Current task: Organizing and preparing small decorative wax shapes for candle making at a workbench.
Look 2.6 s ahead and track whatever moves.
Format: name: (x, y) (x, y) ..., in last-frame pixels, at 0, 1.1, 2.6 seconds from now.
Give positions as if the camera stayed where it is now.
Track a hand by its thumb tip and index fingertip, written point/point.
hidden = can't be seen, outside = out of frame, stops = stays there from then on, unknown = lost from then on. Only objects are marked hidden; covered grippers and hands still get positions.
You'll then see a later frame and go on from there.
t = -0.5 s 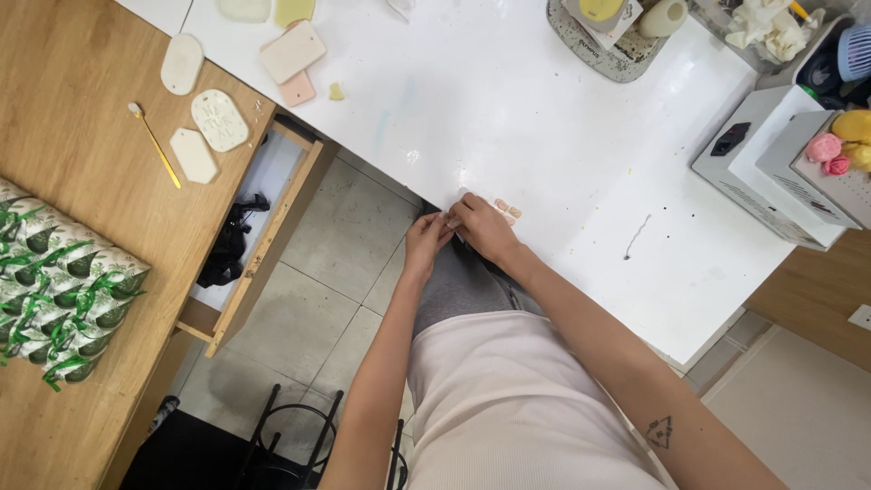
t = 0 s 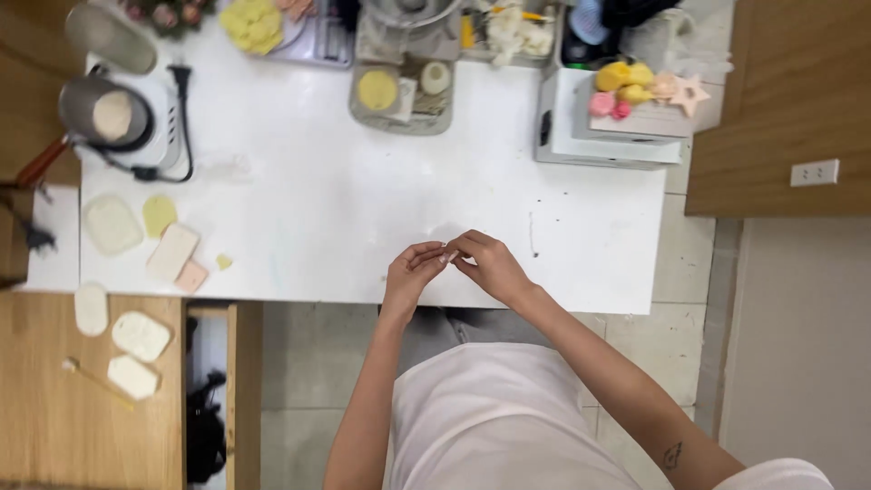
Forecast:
small pale pink wax shapes: (448, 253) (655, 105) (651, 126)
left hand: (443, 254)/(441, 244) (610, 126)/(594, 137) (406, 310)/(408, 312)
right hand: (455, 261)/(450, 250) (658, 119)/(663, 103) (448, 290)/(443, 270)

